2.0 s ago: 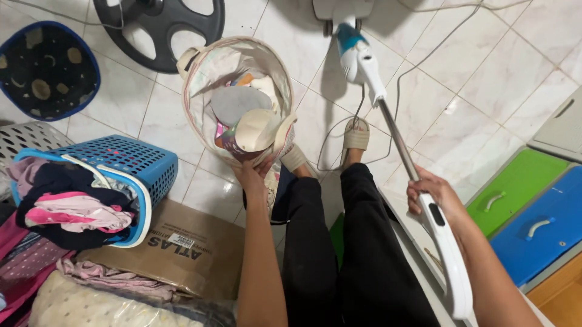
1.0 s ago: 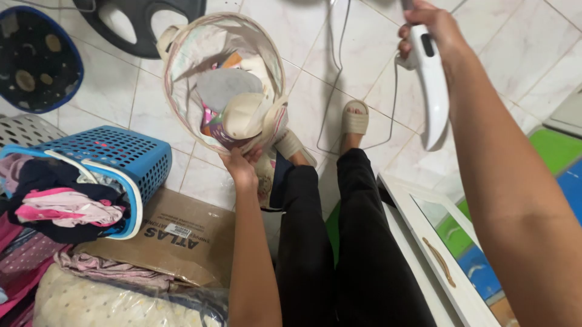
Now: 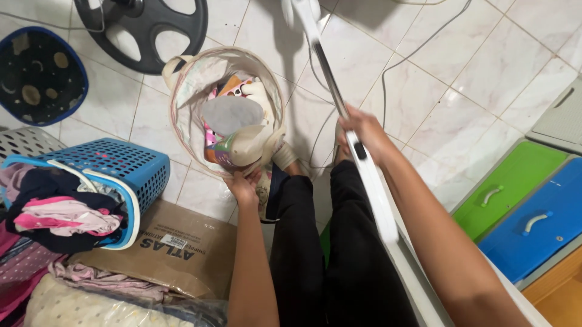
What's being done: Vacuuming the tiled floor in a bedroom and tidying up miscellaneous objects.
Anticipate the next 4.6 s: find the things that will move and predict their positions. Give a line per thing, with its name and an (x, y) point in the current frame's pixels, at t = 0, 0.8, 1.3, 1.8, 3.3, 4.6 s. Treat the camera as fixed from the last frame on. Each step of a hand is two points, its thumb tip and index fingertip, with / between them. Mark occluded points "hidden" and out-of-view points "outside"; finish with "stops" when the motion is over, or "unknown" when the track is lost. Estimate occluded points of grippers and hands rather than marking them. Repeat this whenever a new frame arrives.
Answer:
white and teal stick vacuum: (320, 55) (315, 148) (278, 116) (346, 169) outside (385, 62)
cream striped fabric basket: (227, 113) (208, 140) (221, 166) (223, 175) stops
black checkered toy basket: hidden hidden hidden hidden outside (263, 101)
left hand: (240, 171)/(231, 166) (180, 205)/(176, 204) (218, 196)/(197, 203) (278, 144)/(269, 137) outside (271, 152)/(270, 152)
right hand: (341, 123)/(343, 108) (363, 220)/(362, 201) (324, 186)/(323, 167) (404, 258)/(399, 227) (264, 55)/(263, 54) (435, 160)/(419, 145)

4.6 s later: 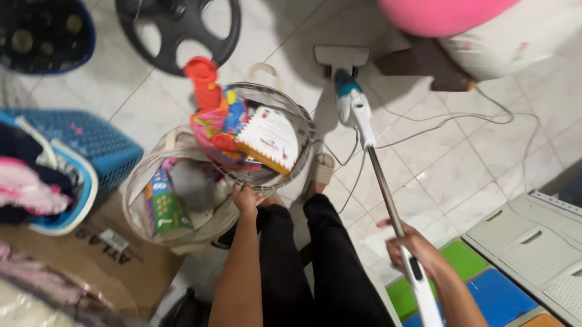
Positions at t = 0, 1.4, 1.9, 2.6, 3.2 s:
white and teal stick vacuum: (371, 150) (246, 111) (295, 71) (341, 110) (339, 25)
left hand: (250, 182)/(249, 182) (235, 165)/(236, 161) (245, 171)/(247, 165) (288, 148)/(289, 144) (281, 143)/(281, 139)
right hand: (388, 243)/(378, 225) (229, 176)/(240, 160) (302, 32)/(303, 36) (364, 206)/(370, 175) (334, 30)/(333, 14)

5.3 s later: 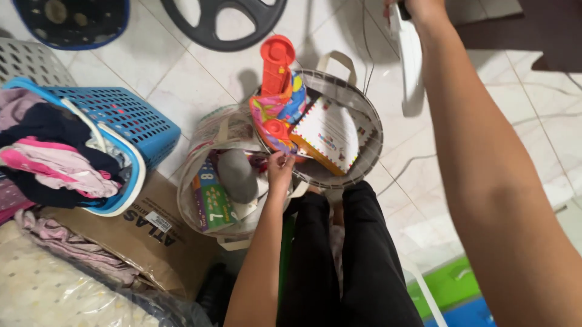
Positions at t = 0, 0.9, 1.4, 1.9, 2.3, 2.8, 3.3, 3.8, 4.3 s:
white and teal stick vacuum: hidden (401, 134) (463, 119) (436, 150) (416, 171) (362, 157) (383, 201) (397, 224) (401, 200)
cream striped fabric basket: (223, 177) (223, 177) (223, 177) (223, 177) (223, 177) (236, 179) (191, 161) (320, 99) (448, 68)
black checkered toy basket: (318, 127) (308, 127) (348, 42) outside outside stops
left hand: (292, 158)/(285, 153) (290, 164)/(286, 167) (333, 36)/(331, 38) (360, 13)/(358, 11) (315, 122)/(299, 113) (274, 189)/(283, 180) (229, 189)/(207, 195) (337, 179)/(308, 171) (438, 125)/(414, 115)

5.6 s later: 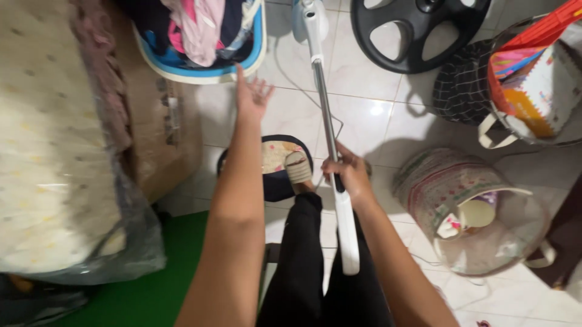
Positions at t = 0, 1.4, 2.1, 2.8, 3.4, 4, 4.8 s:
white and teal stick vacuum: (319, 73) (385, 130) (319, 80) (229, 5) (348, 24) outside outside
blue laundry basket with clothes: (200, 36) (225, 124) (248, 149) stops
left hand: (238, 67)/(247, 72) (245, 187)/(243, 182) (305, 154)/(283, 160) (302, 111)/(303, 108) (367, 79)/(376, 92) outside outside
right hand: (328, 168)/(332, 139) (456, 236)/(438, 199) (410, 145)/(389, 115) (290, 102)/(279, 82) (407, 135)/(387, 101) outside outside

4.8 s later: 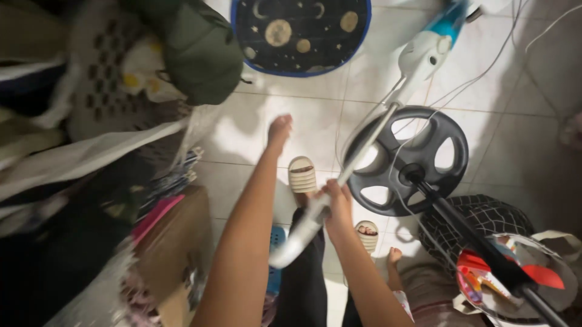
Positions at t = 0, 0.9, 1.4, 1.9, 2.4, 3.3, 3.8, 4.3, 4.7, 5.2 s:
white and teal stick vacuum: (391, 111) (368, 102) (417, 164) (401, 240) (400, 172) (360, 236) (329, 155) (292, 111) (328, 199) (251, 117)
blue-edged space print mat: (301, 32) (315, 50) (312, 70) (270, 85) (274, 151) (257, 113) (201, 112) (226, 139) (262, 187) (274, 197)
dark green garment: (198, 50) (198, 50) (198, 50) (198, 50) (198, 50) (198, 50) (157, 41) (170, 78) stops
left hand: (291, 120)/(291, 119) (292, 47)/(294, 54) (306, 57)/(312, 63) (288, 128)/(287, 125) (266, 170)/(262, 166) (228, 106)/(189, 90) (134, 142)/(121, 149) (193, 164)/(192, 161) (256, 203)/(248, 210) (268, 228)/(263, 233)
right hand: (327, 183)/(326, 182) (303, 155)/(297, 161) (374, 272)/(376, 247) outside/(414, 323) (411, 283)/(401, 264) outside/(397, 292) (349, 275)/(343, 242) (303, 216)/(300, 203) (369, 304)/(363, 275) (293, 199)/(288, 190)

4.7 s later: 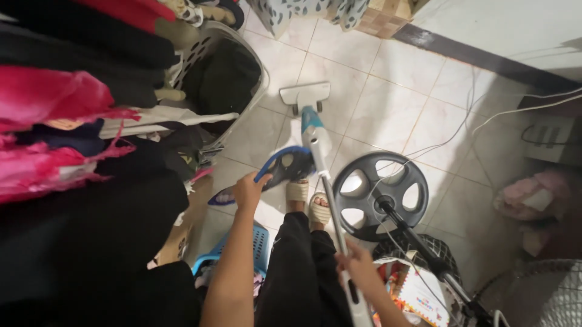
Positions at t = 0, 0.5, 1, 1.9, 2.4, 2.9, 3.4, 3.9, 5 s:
white and teal stick vacuum: (325, 178) (293, 109) (288, 110) (319, 234) (386, 213) (424, 140) (404, 160) (422, 141) (566, 81)
blue-edged space print mat: (271, 173) (276, 184) (262, 199) (259, 212) (263, 200) (286, 179) (294, 115) (330, 56) (330, 56)
left hand: (271, 174)/(262, 180) (270, 202)/(263, 207) (264, 210)/(254, 212) (263, 227)/(254, 229) (272, 219)/(263, 216) (293, 199)/(284, 195) (313, 126)/(303, 121) (290, 132)/(283, 124) (389, 64)/(386, 63)
right hand: (338, 252)/(337, 237) (305, 167)/(301, 163) (293, 163)/(293, 161) (344, 305)/(342, 288) (397, 284)/(392, 269) (426, 200)/(422, 187) (383, 220)/(382, 219) (389, 175)/(384, 178) (518, 76)/(510, 77)

